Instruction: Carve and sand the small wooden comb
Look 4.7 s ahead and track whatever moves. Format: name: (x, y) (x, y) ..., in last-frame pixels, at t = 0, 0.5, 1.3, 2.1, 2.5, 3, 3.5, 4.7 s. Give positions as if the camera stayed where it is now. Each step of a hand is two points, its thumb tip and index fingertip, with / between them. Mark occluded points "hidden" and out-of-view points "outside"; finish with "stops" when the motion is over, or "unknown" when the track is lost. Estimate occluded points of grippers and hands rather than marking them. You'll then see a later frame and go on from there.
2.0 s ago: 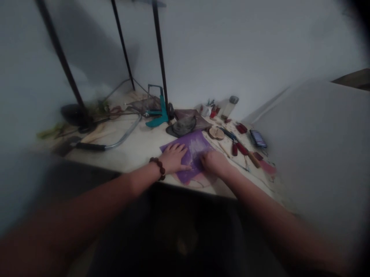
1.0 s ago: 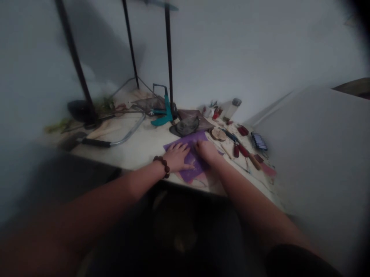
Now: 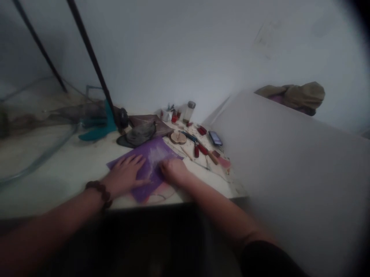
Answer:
small wooden comb: (161, 165) (160, 163) (166, 164) (157, 166) (168, 170) (157, 162) (163, 167) (169, 174)
purple sandpaper sheet: (146, 167) (143, 169) (145, 171) (152, 170) stops
left hand: (149, 180)/(146, 159) (139, 179)/(145, 162) (146, 177)/(147, 159) (155, 183)/(152, 160) (157, 183)/(153, 160) (157, 183)/(152, 159) (157, 183)/(152, 158) (155, 180)/(151, 157)
right hand: (161, 166)/(164, 167) (161, 165)/(163, 167) (168, 168)/(166, 170) (162, 171)/(161, 170) (170, 171)/(174, 172) (157, 161)/(160, 163) (164, 167)/(167, 167) (167, 171)/(170, 172)

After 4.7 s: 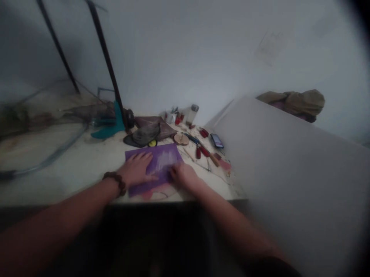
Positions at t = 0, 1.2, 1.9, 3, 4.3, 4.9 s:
small wooden comb: (171, 172) hidden (167, 167) (177, 174) (173, 181) (173, 181)
left hand: (157, 178)/(154, 156) (154, 176)/(152, 156) (155, 176)/(152, 156) (158, 179)/(154, 157) (171, 184)/(176, 179) (168, 187)/(172, 181)
right hand: (170, 169)/(172, 171) (162, 161)/(161, 161) (168, 166)/(170, 167) (176, 172)/(181, 180) (175, 179)/(165, 184) (179, 175)/(171, 185)

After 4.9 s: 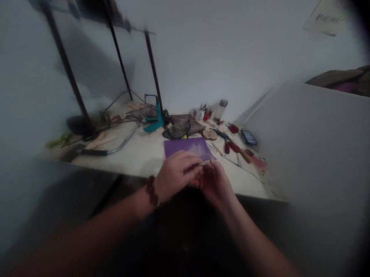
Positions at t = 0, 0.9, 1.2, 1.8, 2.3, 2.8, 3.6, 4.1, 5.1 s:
small wooden comb: (205, 163) (186, 159) (184, 158) (187, 158) (189, 159) (195, 161) (195, 157) (191, 155) (185, 159)
left hand: (201, 167)/(204, 163) (183, 161)/(185, 160) (181, 158)/(182, 160) (184, 165)/(181, 150) stops
right hand: (209, 159)/(202, 167) (183, 158)/(190, 159) (184, 159)/(186, 159) (187, 158)/(189, 158) (193, 159)/(193, 160) (195, 159)/(198, 163) (194, 158)/(199, 160) (190, 155)/(195, 158) (187, 158)/(190, 160)

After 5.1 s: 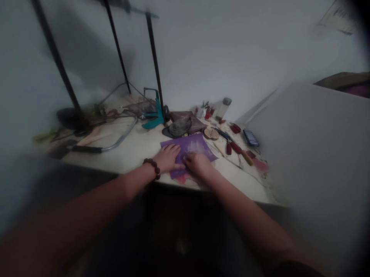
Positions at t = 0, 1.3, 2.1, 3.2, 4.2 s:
small wooden comb: (186, 159) (202, 152) (200, 151) (189, 159) (190, 160)
right hand: (187, 158)/(190, 160) (196, 155)/(196, 159) (199, 150)/(200, 154) (190, 160)/(189, 161) (196, 160)/(195, 162)

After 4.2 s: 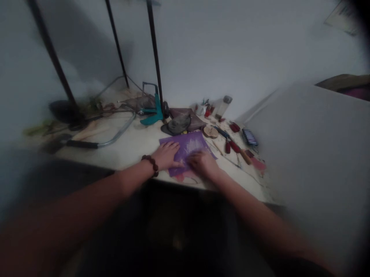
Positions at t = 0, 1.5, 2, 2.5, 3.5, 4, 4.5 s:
small wooden comb: (188, 159) (202, 137) hidden hidden hidden hidden hidden
purple sandpaper sheet: (186, 152) (194, 160) stops
grey and yellow cloth: (177, 123) (201, 113) (206, 155) (196, 168) (198, 197) (204, 201) (219, 176)
left hand: (185, 166)/(182, 146) (213, 96)/(211, 101) (198, 144)/(199, 136) (192, 139)/(193, 145) (206, 164)/(204, 167) (207, 166)/(204, 173) (193, 178)/(196, 183)
right hand: (195, 159)/(193, 161) (206, 133)/(198, 136) (202, 142)/(193, 133) (216, 152)/(202, 150) (208, 169)/(203, 164) (209, 175)/(203, 169) (235, 161)/(229, 156)

